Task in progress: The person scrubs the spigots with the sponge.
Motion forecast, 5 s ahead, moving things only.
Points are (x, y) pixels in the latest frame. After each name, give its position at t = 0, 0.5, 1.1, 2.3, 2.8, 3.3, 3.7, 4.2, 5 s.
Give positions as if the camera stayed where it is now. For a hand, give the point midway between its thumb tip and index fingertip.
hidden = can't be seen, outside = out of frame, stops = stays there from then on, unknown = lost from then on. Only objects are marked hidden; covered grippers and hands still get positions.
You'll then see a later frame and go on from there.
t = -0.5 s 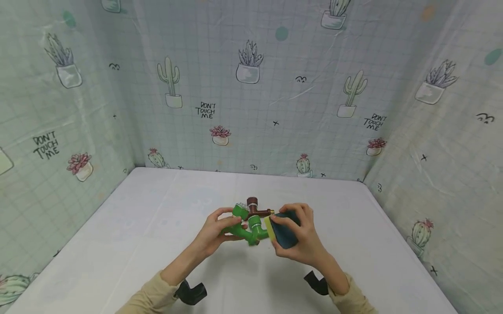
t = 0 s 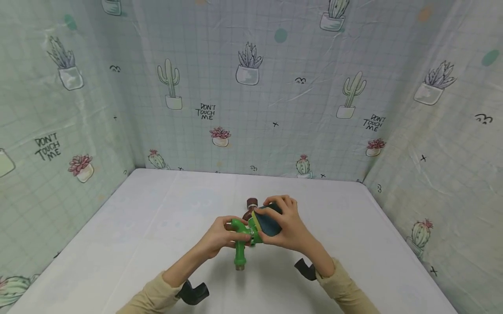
green plastic spigot: (241, 239) (239, 234) (239, 237) (246, 229) (242, 231) (243, 232) (241, 230) (244, 230) (247, 232)
blue and yellow sponge: (266, 222) (266, 228) (268, 228) (271, 232) (271, 235) (265, 218) (271, 237) (270, 225) (265, 224)
left hand: (247, 232) (239, 221) (239, 224) (238, 222) (243, 220) (245, 225) (238, 216) (238, 215) (249, 230)
right hand: (254, 223) (250, 240) (251, 243) (255, 242) (253, 239) (251, 218) (255, 238) (257, 226) (254, 225)

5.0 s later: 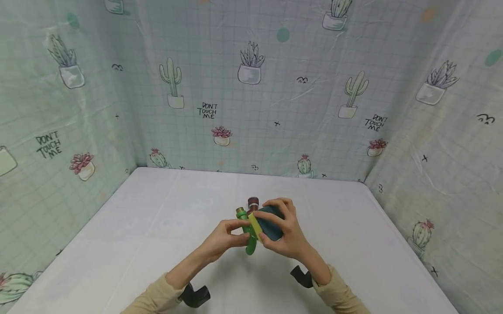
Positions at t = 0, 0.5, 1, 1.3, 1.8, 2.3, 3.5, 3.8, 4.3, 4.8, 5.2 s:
green plastic spigot: (248, 231) (249, 233) (248, 232) (250, 231) (247, 231) (232, 221) (225, 216) (230, 221) stops
blue and yellow sponge: (266, 223) (268, 225) (267, 224) (276, 219) (273, 222) (292, 219) (310, 221) (307, 217) (304, 213) (301, 212) (296, 211)
left hand: (251, 229) (255, 236) (252, 235) (252, 235) (249, 235) (232, 220) (218, 213) (222, 218) (219, 219) (215, 213) (214, 207)
right hand: (256, 224) (256, 226) (257, 224) (262, 220) (261, 222) (279, 222) (300, 220) (297, 217) (294, 213) (291, 212) (287, 210)

